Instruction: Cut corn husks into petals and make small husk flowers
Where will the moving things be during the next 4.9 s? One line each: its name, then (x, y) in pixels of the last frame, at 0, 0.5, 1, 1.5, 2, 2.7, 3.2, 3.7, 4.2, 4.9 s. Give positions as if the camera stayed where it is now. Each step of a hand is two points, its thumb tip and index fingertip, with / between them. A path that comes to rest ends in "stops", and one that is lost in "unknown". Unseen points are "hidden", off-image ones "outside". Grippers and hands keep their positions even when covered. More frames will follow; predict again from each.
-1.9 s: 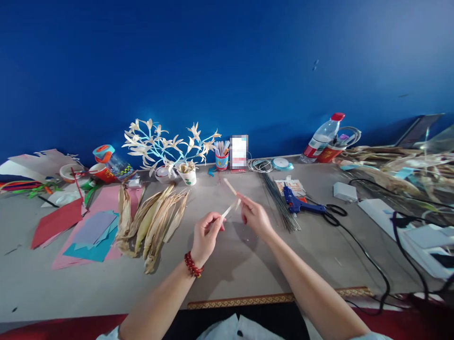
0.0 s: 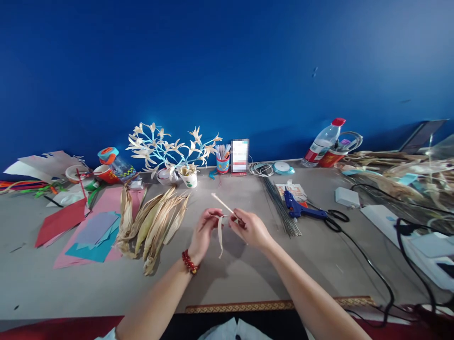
wooden chopstick: (233, 213) (229, 219) (223, 223) (243, 206) (224, 223) (225, 224) (234, 213) (241, 218) (239, 221) (223, 225)
long thin corn husk strip: (220, 232) (212, 249) (215, 247) (218, 244) (216, 246) (217, 248) (218, 247) (228, 233) (232, 222) (228, 223)
left hand: (218, 216)/(221, 215) (228, 232)/(228, 230) (221, 220)/(224, 225) (222, 223)/(223, 232) (221, 223)/(224, 230) (222, 224)/(225, 230) (226, 226)/(226, 234) (218, 217)/(221, 218) (226, 221)/(226, 227) (223, 222)/(224, 225)
right hand: (231, 223)/(231, 224) (235, 230)/(234, 231) (224, 222)/(218, 212) (239, 208)/(234, 202) (223, 223)/(214, 217) (223, 225)/(212, 219) (229, 219)/(227, 218) (230, 216)/(232, 220) (228, 215)/(230, 219) (224, 224)/(216, 215)

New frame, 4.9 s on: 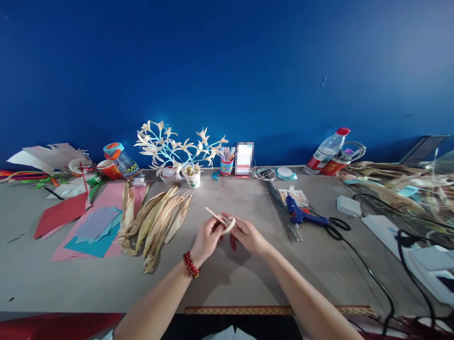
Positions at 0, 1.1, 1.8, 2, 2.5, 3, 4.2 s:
wooden chopstick: (226, 226) (263, 202) (228, 224) (228, 226) (233, 217) (285, 204) (277, 200)
long thin corn husk strip: (231, 225) (240, 217) (202, 205) (219, 222) (237, 236) (229, 207) (232, 200)
left hand: (226, 223)/(227, 226) (226, 227)/(224, 235) (210, 212)/(211, 216) (222, 222)/(222, 224) (228, 226)/(227, 234) (223, 221)/(222, 230) (222, 220)/(222, 228)
right hand: (227, 225)/(219, 216) (261, 201)/(257, 197) (229, 224)/(223, 209) (228, 226)/(220, 212) (233, 221)/(225, 215) (282, 192)/(274, 189) (274, 197)/(273, 190)

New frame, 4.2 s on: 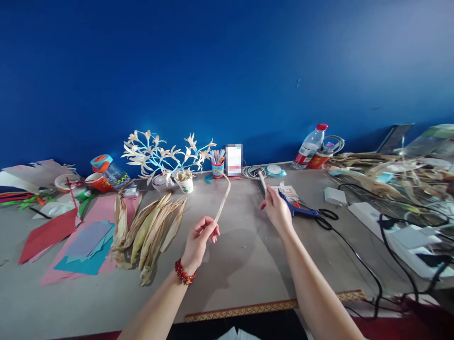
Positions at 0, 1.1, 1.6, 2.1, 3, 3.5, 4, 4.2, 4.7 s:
wooden chopstick: (268, 196) (251, 211) stops
black-handled scissors: (321, 216) (321, 216) (328, 213) (282, 217) (220, 234) (223, 233) (236, 219) (238, 219) (234, 222)
long thin corn husk strip: (223, 201) (220, 220) (211, 232) (192, 218) (188, 221) (187, 220) (204, 227) (214, 234) (213, 275)
left hand: (216, 222)/(217, 230) (216, 222)/(217, 229) (217, 222)/(216, 223) (211, 219)/(210, 221) (208, 217)/(207, 218) (209, 216)/(207, 219) (222, 225)/(224, 225) (227, 228)/(227, 228) (224, 232)/(223, 239)
right hand: (266, 194)/(264, 187) (322, 201)/(322, 204) (337, 210)/(344, 217) (284, 221)/(287, 223) (219, 236)/(225, 241) (220, 237)/(229, 242) (225, 231)/(235, 225) stops

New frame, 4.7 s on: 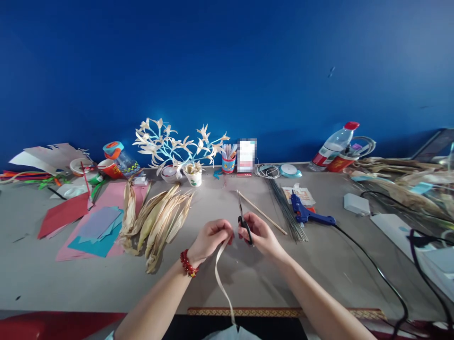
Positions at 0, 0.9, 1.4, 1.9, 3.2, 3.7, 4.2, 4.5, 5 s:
black-handled scissors: (243, 222) (230, 232) (231, 233) (233, 237) (252, 219) (248, 219) (231, 234) stops
long thin corn husk strip: (218, 274) (226, 264) (220, 264) (204, 261) (234, 240) (215, 224) (200, 214) (199, 213) (199, 207)
left hand: (232, 231)/(230, 238) (222, 217)/(225, 226) (220, 216)/(223, 227) (221, 222)/(221, 229) (237, 230)/(234, 229) (233, 225)/(233, 228) (220, 216)/(220, 218) stops
right hand: (237, 230)/(244, 227) (229, 238)/(233, 241) (228, 237)/(237, 241) (232, 244)/(238, 246) (240, 226)/(247, 224) (236, 230)/(243, 226) (227, 241)/(235, 242) (227, 241)/(235, 243) (226, 243)/(238, 245)

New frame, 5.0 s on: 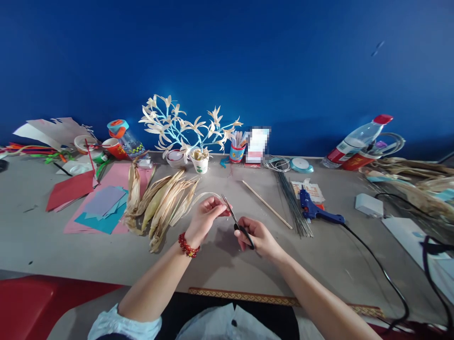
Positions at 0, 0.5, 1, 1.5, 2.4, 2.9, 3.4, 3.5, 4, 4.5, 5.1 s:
black-handled scissors: (238, 226) (239, 227) (240, 228) (239, 228) (241, 227) (245, 222) (246, 219) (246, 219) (249, 213) (239, 224) (239, 224)
long thin corn husk strip: (206, 195) (206, 193) (208, 194) (209, 193) (215, 187) (242, 191) stops
small corn husk petal piece: hidden hidden hidden hidden hidden (227, 215) (235, 226) (230, 221) (229, 206) (225, 201) (225, 200)
left hand: (227, 205)/(225, 209) (228, 209)/(224, 212) (228, 214)/(227, 216) (228, 215)/(226, 218) (228, 215)/(224, 218) (231, 219)/(227, 222) (239, 230)/(237, 228) (237, 224)/(235, 223) (233, 208)/(231, 212) (223, 201)/(224, 203) (225, 202)/(224, 205)
right hand: (232, 232)/(243, 235) (234, 237)/(245, 235) (234, 236)/(247, 236) (234, 237)/(246, 237) (236, 235)/(251, 235) (238, 229)/(254, 229) unknown

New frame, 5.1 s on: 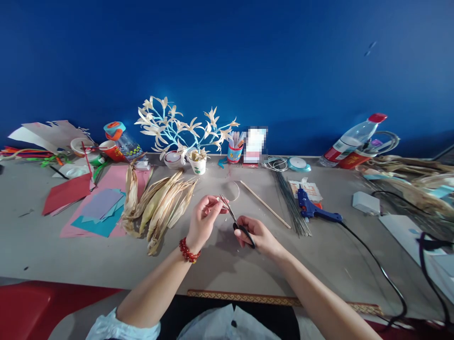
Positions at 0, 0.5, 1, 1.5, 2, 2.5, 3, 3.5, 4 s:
black-handled scissors: (237, 225) (237, 226) (238, 226) (237, 227) (239, 226) (239, 228) (240, 227) (250, 217) (255, 213)
small corn husk petal piece: (222, 201) (219, 201) (223, 207) (224, 209) (227, 212) (227, 214) (227, 215) (236, 227) (233, 218)
left hand: (222, 202)/(222, 205) (222, 202)/(222, 205) (229, 209)/(228, 213) (227, 211)/(230, 213) (227, 212)/(227, 217) (227, 213)/(226, 216) (227, 215)/(227, 219) (239, 230)/(234, 230) (240, 219)/(238, 223)
right hand: (233, 231)/(240, 233) (233, 233)/(244, 233) (235, 236)/(244, 233) (233, 236)/(244, 234) (233, 234)/(245, 234) (234, 237)/(245, 234) (233, 237)/(248, 234) (238, 227)/(245, 217) (241, 222)/(250, 215)

